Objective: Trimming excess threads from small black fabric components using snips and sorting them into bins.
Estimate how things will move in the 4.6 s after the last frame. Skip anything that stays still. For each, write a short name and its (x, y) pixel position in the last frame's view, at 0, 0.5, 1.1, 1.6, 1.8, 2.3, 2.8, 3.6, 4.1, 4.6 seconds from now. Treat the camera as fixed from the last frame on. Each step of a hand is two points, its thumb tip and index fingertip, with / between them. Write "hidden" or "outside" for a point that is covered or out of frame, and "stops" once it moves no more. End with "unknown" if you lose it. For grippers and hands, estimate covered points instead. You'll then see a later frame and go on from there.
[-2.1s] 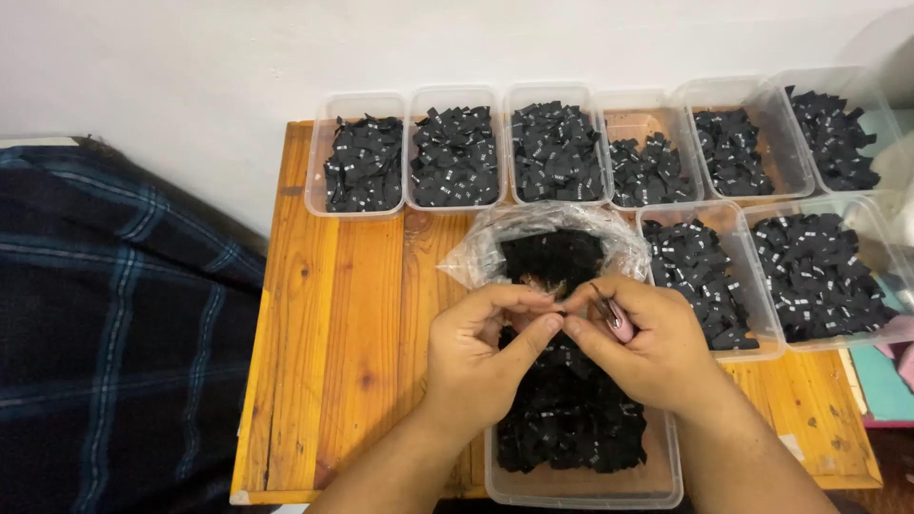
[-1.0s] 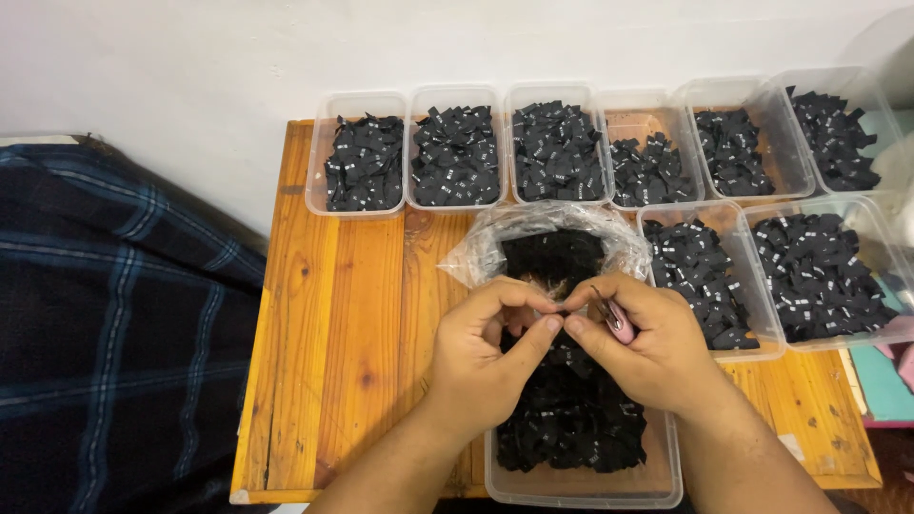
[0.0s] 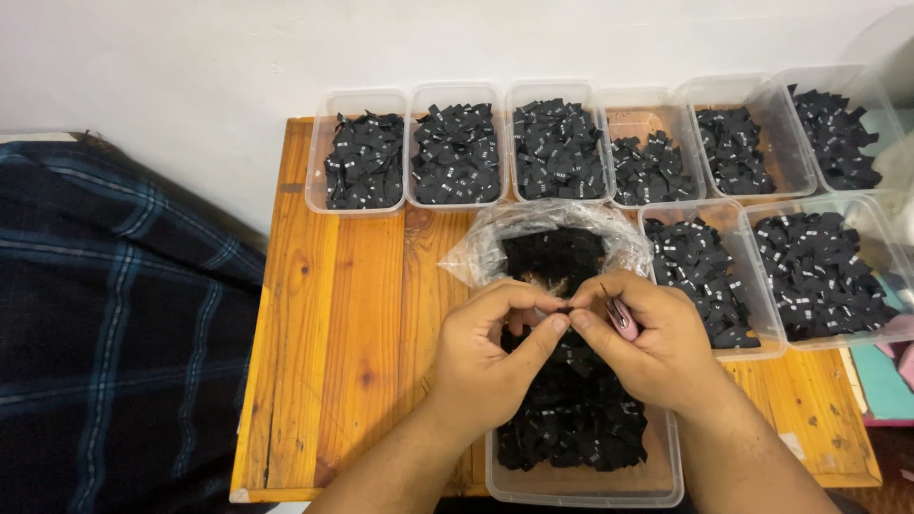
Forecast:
pink thread snips: (620, 316) (609, 310) (600, 308) (590, 313) stops
small black fabric label: (566, 310) (559, 307) (556, 305) (551, 306) (550, 302) (546, 301) (547, 301) (549, 304) (547, 302) (537, 290)
left hand: (563, 318)/(565, 307) (553, 311)/(552, 302) (551, 312)/(549, 303) (549, 313)/(545, 308) (544, 310)/(542, 304) (539, 305)/(537, 294) (542, 308)/(538, 297) (547, 309)/(543, 308) (545, 309)/(542, 307) (533, 298)/(541, 281)
right hand: (576, 316)/(578, 310) (576, 320)/(570, 299) (576, 317)/(564, 302) (561, 324)/(560, 296) (561, 323)/(559, 296) (560, 320)/(564, 291) (560, 320)/(565, 287) (561, 318)/(565, 296) (563, 320)/(561, 316) (565, 319)/(550, 302)

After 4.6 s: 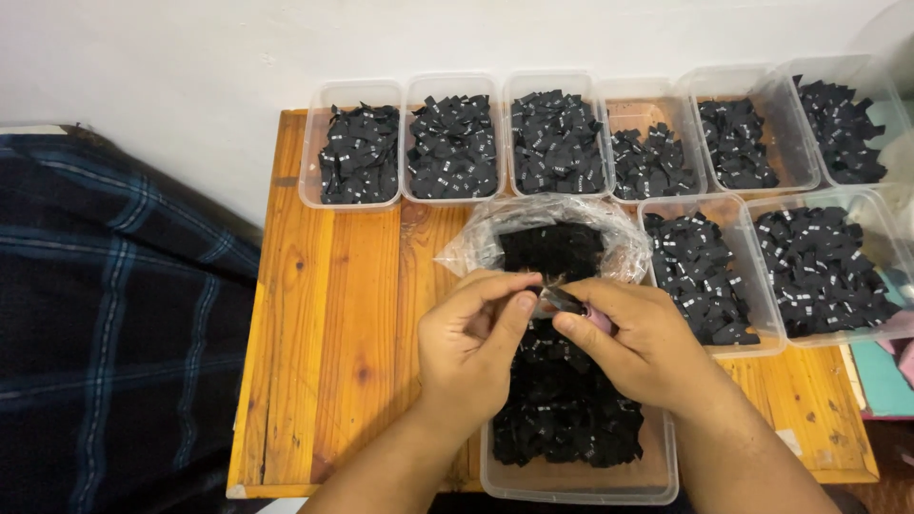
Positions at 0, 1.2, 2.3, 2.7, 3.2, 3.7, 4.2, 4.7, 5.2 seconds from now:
pink thread snips: (586, 311) (587, 316) (591, 322) (592, 321) (587, 311) (591, 302) (650, 268) (739, 231) (759, 257)
small black fabric label: (534, 290) (547, 300) (552, 308) (553, 308) (549, 296) (548, 287) (542, 282) (570, 267) (695, 257)
left hand: (530, 298)/(538, 281) (542, 308)/(552, 283) (550, 314)/(553, 312) (550, 314)/(555, 311) (544, 303)/(555, 307) (539, 291)/(553, 284) (531, 297)/(539, 267) (555, 286)/(552, 257) (685, 273)/(678, 270)
right hand: (562, 318)/(547, 300) (563, 322)/(543, 300) (563, 329)/(548, 311) (564, 328)/(550, 313) (562, 314)/(547, 314) (566, 301)/(572, 320) (619, 273)/(610, 248) (704, 223)/(681, 207) (699, 260)/(706, 272)

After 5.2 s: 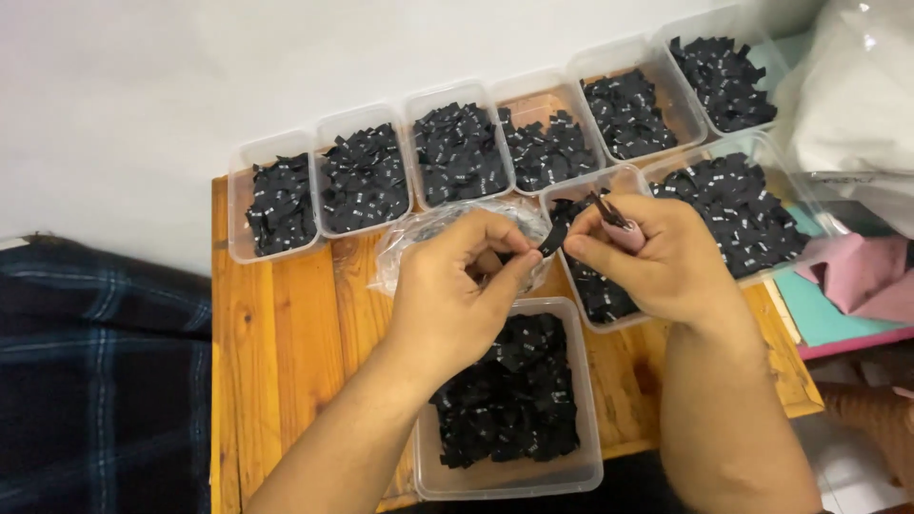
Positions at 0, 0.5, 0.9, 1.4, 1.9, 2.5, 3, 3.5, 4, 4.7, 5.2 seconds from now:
pink thread snips: (618, 226) (619, 229) (661, 212) (658, 196) (575, 274) (540, 294) (541, 288) (539, 285) (540, 284) (515, 292) (514, 307)
small black fabric label: hidden hidden hidden hidden hidden (488, 312) (486, 306) (481, 303) (482, 310) (435, 299) (431, 303)
left hand: (535, 258)/(523, 258) (544, 262)/(535, 264) (551, 308)/(556, 296) (468, 387)/(514, 385) (481, 356)/(489, 336) (496, 331)/(485, 295) (484, 317)/(477, 292) (470, 311)/(469, 300) (469, 314)/(469, 314) (435, 308)/(438, 301) (428, 311)/(430, 302)
right hand: (570, 240)/(578, 249) (571, 255)/(576, 241) (617, 230)/(642, 243) (619, 207)/(639, 221) (542, 292)/(533, 276) (501, 311)/(496, 305) (499, 301)/(494, 296) (500, 297)/(496, 292) (497, 294)/(494, 290) (511, 315)/(499, 286) (498, 336)/(497, 290)

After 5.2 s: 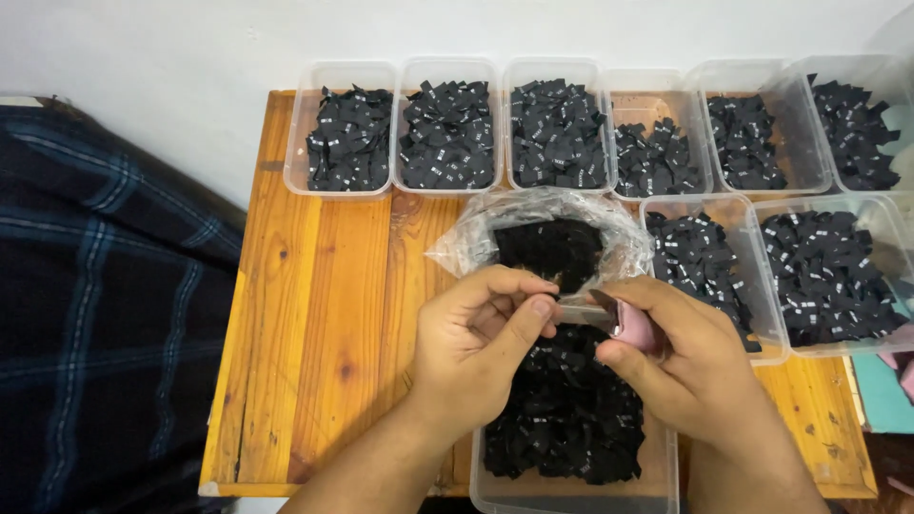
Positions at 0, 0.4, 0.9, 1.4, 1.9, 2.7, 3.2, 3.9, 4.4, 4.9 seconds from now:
pink thread snips: (621, 320) (609, 321) (601, 323) stops
left hand: (547, 304)/(552, 294) (549, 306)/(554, 304) (551, 309)/(555, 307) (552, 312)/(556, 310) (551, 309)/(555, 310) (548, 305)/(552, 307) (545, 305)/(551, 309) (547, 306)/(552, 307) (546, 308)/(549, 314) (551, 312)/(557, 313)
right hand: (600, 348)/(598, 295) (608, 343)/(594, 312) (599, 341)/(586, 315) (600, 337)/(593, 330) (598, 334)/(596, 334) (601, 328)/(606, 333) (600, 331)/(602, 334) (601, 329)/(606, 339) (598, 332)/(600, 333) (594, 336)/(599, 340)

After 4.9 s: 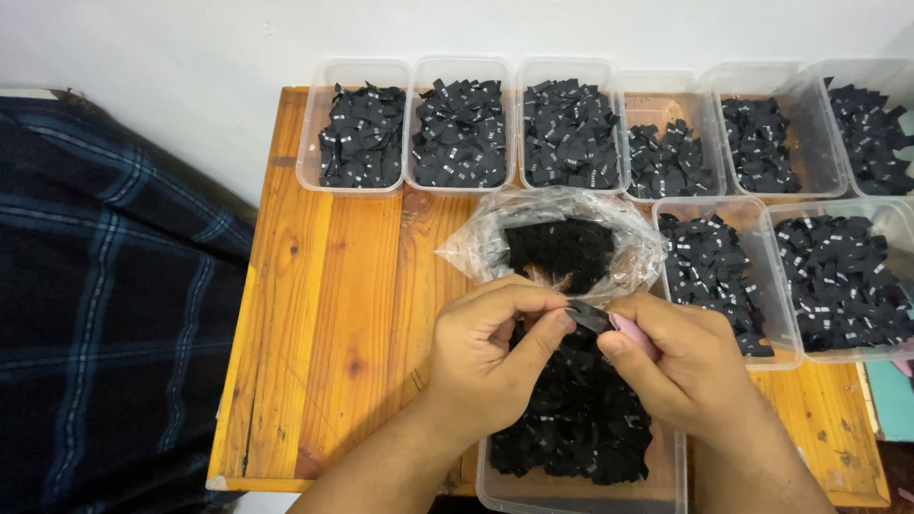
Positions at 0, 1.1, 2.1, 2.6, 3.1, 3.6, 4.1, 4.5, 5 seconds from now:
pink thread snips: (614, 324) (611, 322) (651, 307) (653, 299) (672, 321) (644, 329) stops
small black fabric label: (568, 307) (568, 306) (554, 290) (566, 304) (620, 299) (596, 327) (596, 323) (597, 324) (589, 326)
left hand: (566, 312)/(572, 312) (571, 313)/(574, 318) (552, 304)/(560, 273) (551, 306)/(577, 289) (585, 347)/(619, 296) (587, 325)/(597, 321) (588, 326)/(605, 310) (588, 329)/(602, 314) (574, 322)/(578, 327)
right hand: (607, 337)/(611, 341) (606, 330)/(618, 346) (650, 317)/(635, 320) (657, 308)/(637, 304) (627, 318)/(635, 317) (601, 333)/(606, 319) (605, 327)/(605, 315) (607, 325)/(610, 316) (607, 334)/(612, 304)

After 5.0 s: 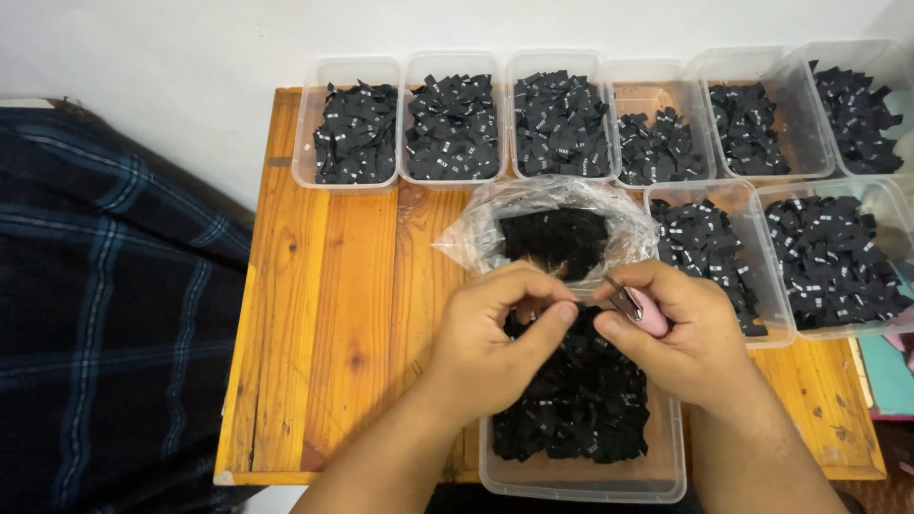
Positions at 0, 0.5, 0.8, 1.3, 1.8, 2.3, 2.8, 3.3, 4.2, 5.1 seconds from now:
pink thread snips: (638, 308) (608, 294) (604, 301) (601, 304) (599, 307) (607, 305) stops
small black fabric label: (583, 308) (544, 289) (546, 295) (550, 297) (551, 297) (561, 293) (547, 276) stops
left hand: (569, 305)/(572, 309) (535, 287)/(537, 289) (541, 292)/(544, 297) (555, 298)/(556, 301) (559, 299)/(556, 301) (572, 304)/(564, 299) (545, 275)/(552, 264) stops
right hand: (602, 318)/(606, 288) (600, 309)/(598, 274) (596, 315)/(592, 280) (587, 315)/(582, 288) (582, 318)/(583, 293) (586, 308)/(588, 292) (601, 299)/(593, 286) (595, 298)/(587, 287) stops

